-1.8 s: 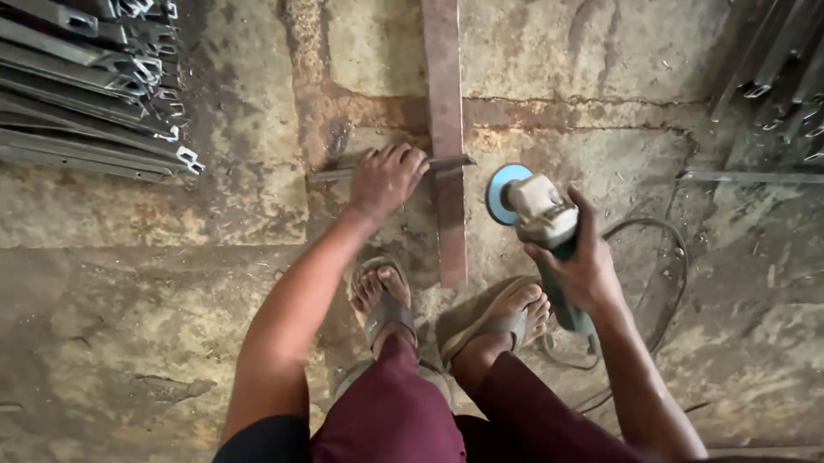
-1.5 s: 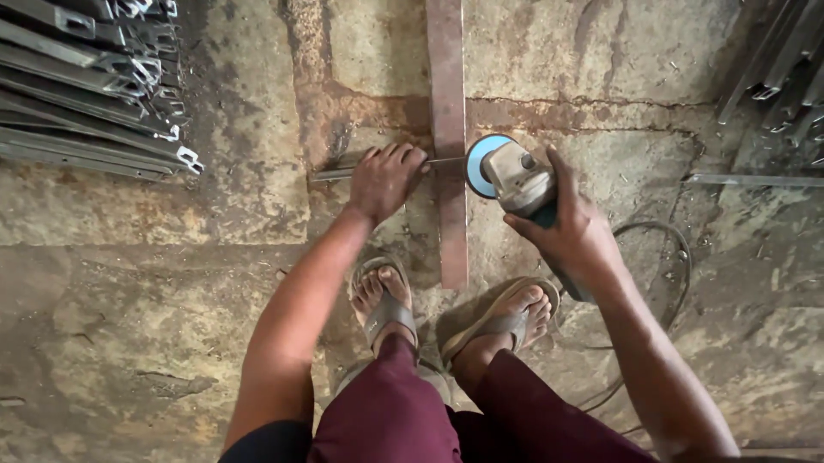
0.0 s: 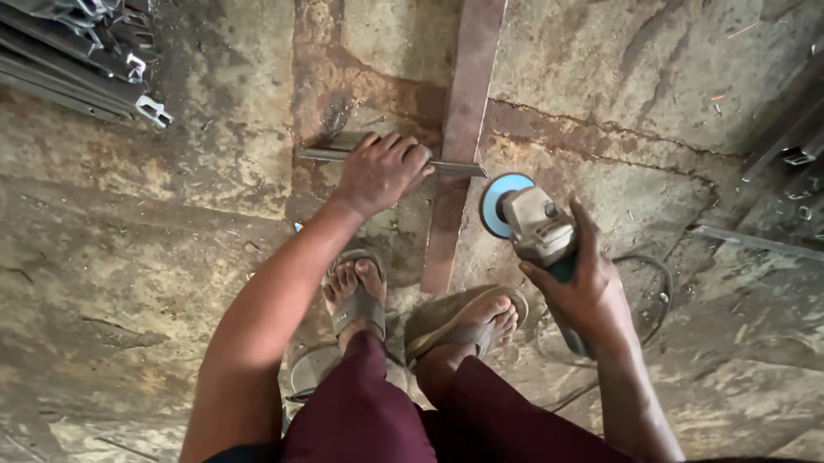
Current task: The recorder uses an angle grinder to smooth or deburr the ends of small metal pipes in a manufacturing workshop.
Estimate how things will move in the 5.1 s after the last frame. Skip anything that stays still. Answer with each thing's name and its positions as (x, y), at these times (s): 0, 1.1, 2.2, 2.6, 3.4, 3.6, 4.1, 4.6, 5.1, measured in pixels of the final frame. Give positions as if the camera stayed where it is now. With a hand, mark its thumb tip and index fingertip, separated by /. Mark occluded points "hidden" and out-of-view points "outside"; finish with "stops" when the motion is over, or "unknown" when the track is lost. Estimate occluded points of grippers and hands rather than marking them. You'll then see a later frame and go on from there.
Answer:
angle grinder with blue disc: (548, 251) (525, 234) (502, 249) (526, 241) (537, 230) (528, 223) (533, 226) (539, 240) (548, 242)
short square metal pipe: (390, 162) (390, 156) (394, 150) stops
left hand: (432, 169)/(424, 149) (441, 159)/(426, 150) (434, 156)/(432, 138) (430, 150)/(428, 137) (432, 151)/(429, 136) (429, 151)/(428, 136) (432, 150)/(429, 135) stops
right hand: (523, 269)/(580, 198) (500, 255)/(563, 194) (482, 272)/(535, 208) (507, 259)/(557, 202) (524, 238)/(567, 183) (511, 233)/(562, 176) (525, 225)/(564, 177) (527, 251)/(570, 193) (536, 250)/(570, 195)

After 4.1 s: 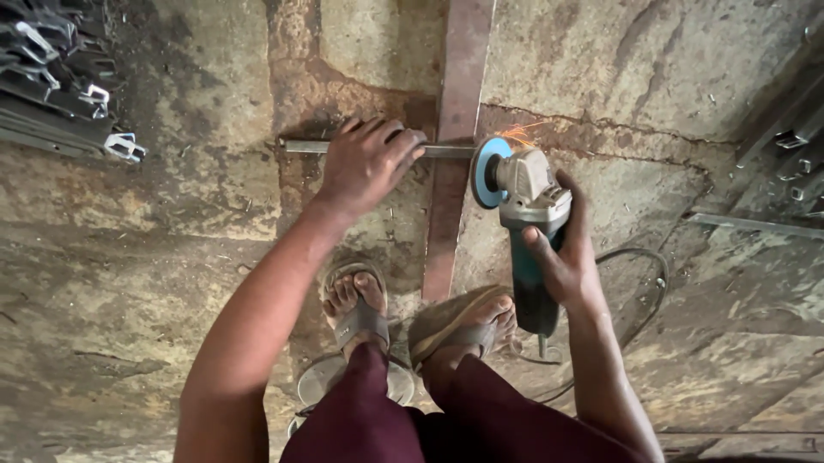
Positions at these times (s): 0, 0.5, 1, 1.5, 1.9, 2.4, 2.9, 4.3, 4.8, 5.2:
angle grinder with blue disc: (533, 231) (540, 247) (549, 245) (547, 236) (541, 232) (559, 264) (555, 257) (522, 248) (527, 242) (515, 274)
short square metal pipe: (384, 149) (383, 147) (381, 148) (377, 143) (375, 145) (334, 106) (374, 164) stops
left hand: (424, 151)/(419, 136) (424, 144)/(415, 137) (423, 145)/(412, 137) (422, 151)/(416, 131) (420, 149)/(415, 127) (350, 107)/(350, 101) (334, 171)/(347, 185) (407, 168)/(396, 148) (405, 165)/(397, 144) (406, 173)/(397, 148)
right hand: (526, 233)/(565, 177) (529, 261)/(572, 195) (537, 255)/(571, 195) (526, 252)/(582, 180) (519, 248)/(578, 171) (551, 285)/(583, 216) (549, 274)/(582, 209) (496, 267)/(550, 207) (533, 248)/(550, 190) (506, 289)/(536, 227)

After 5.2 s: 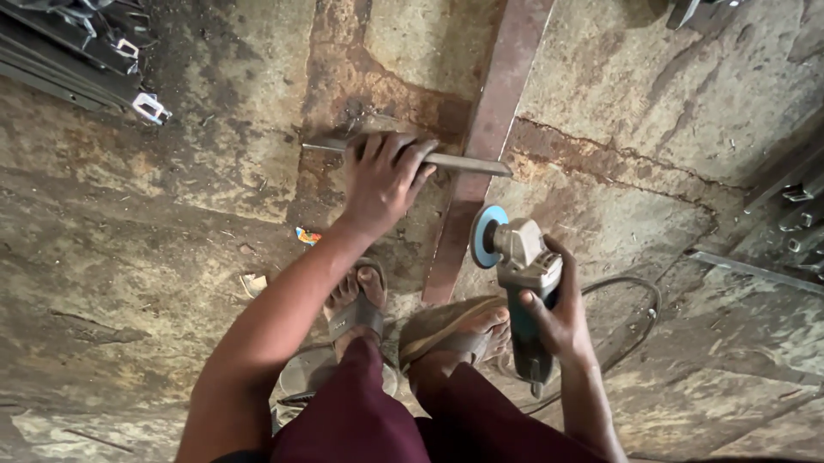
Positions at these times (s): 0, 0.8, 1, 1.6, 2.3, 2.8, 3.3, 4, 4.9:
angle grinder with blue disc: (529, 283) (560, 243) (552, 235) (567, 249) (557, 248) (566, 272) (540, 258) (550, 261) (559, 272)
short square metal pipe: (407, 157) (403, 164) (402, 160) (405, 162) (406, 168) (408, 170) (415, 169) stops
left hand: (434, 169)/(429, 144) (423, 176)/(432, 151) (424, 174)/(432, 150) (418, 173)/(432, 153) (413, 182)/(433, 152) (420, 185)/(430, 159) (414, 186)/(435, 159) (423, 182)/(434, 158) (430, 184)/(433, 161)
right hand: (521, 297)/(554, 239) (532, 263)/(594, 191) (525, 257)/(586, 185) (550, 255)/(603, 198) (539, 260)/(588, 196) (554, 273)/(600, 224) (514, 276)/(581, 221) (550, 266)/(579, 215) (555, 274)/(585, 227)

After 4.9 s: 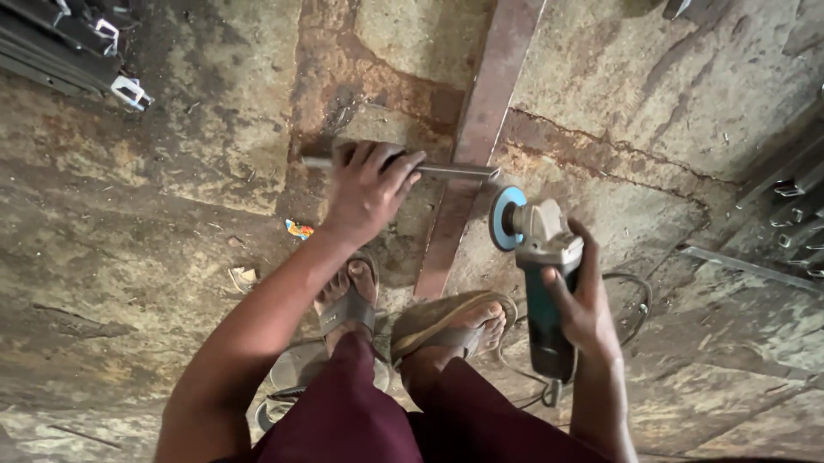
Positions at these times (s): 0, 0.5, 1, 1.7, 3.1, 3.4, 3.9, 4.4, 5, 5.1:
angle grinder with blue disc: (548, 268) (538, 234) (532, 237) (524, 241) (554, 239) (546, 253) (561, 263) (558, 250) (566, 271) (569, 271)
short square metal pipe: (400, 167) (401, 164) (401, 161) (406, 164) (407, 168) (407, 176) (408, 179) (409, 180) (356, 112) (375, 131)
left hand: (417, 178)/(420, 154) (409, 176)/(419, 145) (414, 177)/(424, 145) (408, 173)/(427, 146) (421, 180)/(428, 151) (425, 180)/(425, 156) (417, 185)/(426, 161) (428, 190)/(428, 161) (345, 110)/(350, 109) (348, 137)/(357, 140)
right hand: (545, 270)/(575, 221) (514, 251)/(586, 194) (511, 259)/(573, 198) (531, 265)/(557, 201) (524, 262)/(596, 197) (523, 270)/(587, 216) (554, 275)/(595, 218) (556, 255)/(587, 197) (559, 288)/(593, 226) (561, 286)/(597, 226)

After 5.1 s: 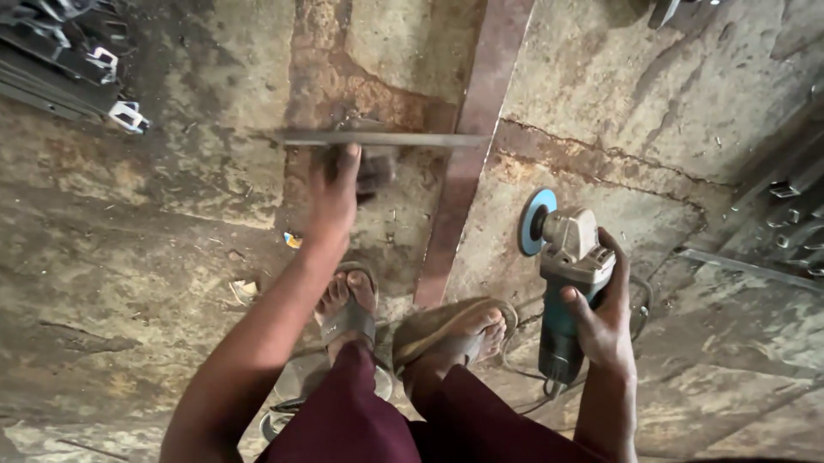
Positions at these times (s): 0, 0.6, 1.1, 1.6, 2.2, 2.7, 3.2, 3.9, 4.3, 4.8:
angle grinder with blue disc: (573, 278) (557, 273) (541, 255) (535, 251) (533, 243) (575, 311) (679, 322) (663, 261) (646, 259) (661, 285)
short square metal pipe: (380, 139) (398, 153) (406, 166) (405, 162) (406, 160) (453, 135) outside hidden hidden hidden
left hand: (354, 144)/(362, 148) (431, 164)/(434, 141) (437, 160)/(429, 157) (436, 148)/(422, 154) (435, 155)/(427, 151) (458, 146)/(464, 118) outside (207, 97)/(181, 70) (204, 68)/outside (217, 58)/(217, 36)
right hand: (565, 293)/(601, 232) (546, 290)/(585, 226) (513, 275)/(583, 222) (512, 273)/(575, 216) (504, 265)/(576, 212) (560, 327)/(610, 267) (663, 335)/(739, 291) (657, 270)/(719, 236) (639, 272)/(703, 230) (652, 291)/(723, 254)

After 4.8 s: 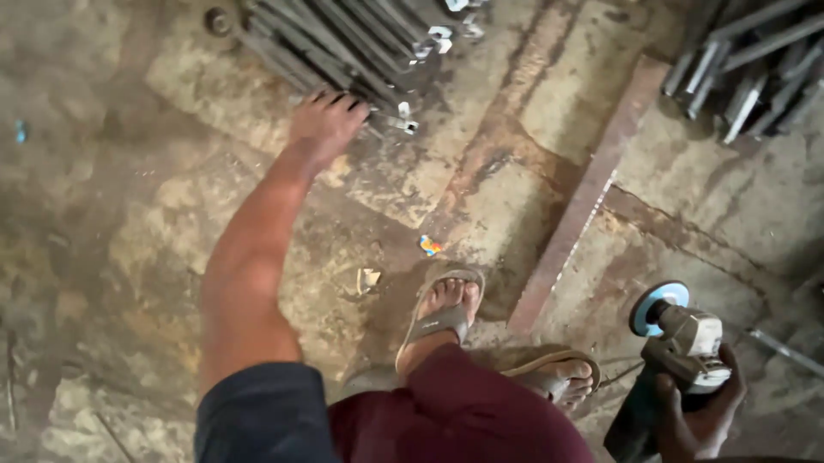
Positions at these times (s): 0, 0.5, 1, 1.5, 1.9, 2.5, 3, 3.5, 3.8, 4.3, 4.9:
angle grinder with blue disc: (669, 373) (632, 373) (621, 332) (627, 329) (638, 339) (632, 345) (618, 319) (593, 323) (578, 335) (583, 320) (570, 333)
short square metal pipe: (322, 96) (485, 229) (503, 235) (499, 233) (501, 234) (501, 232) (504, 224) (501, 224) (502, 225) (510, 221) (507, 220)
left hand: (359, 118)/(363, 105) (508, 242)/(498, 230) (522, 242)/(513, 233) (519, 240)/(513, 231) (522, 237)/(512, 232) (523, 235)/(509, 228) (526, 233)/(518, 222) (525, 232)/(515, 221) (527, 241)/(523, 221) (535, 225)/(523, 219) (536, 227)/(524, 219)
right hand: (662, 375)/(720, 353) (620, 375)/(678, 353) (594, 334)/(664, 299) (601, 329)/(667, 287) (609, 338)/(675, 299) (605, 343)/(670, 307) (598, 321)/(665, 293) (576, 320)/(636, 298) (564, 337)/(623, 315) (565, 322)/(627, 300) (557, 332)/(615, 306)

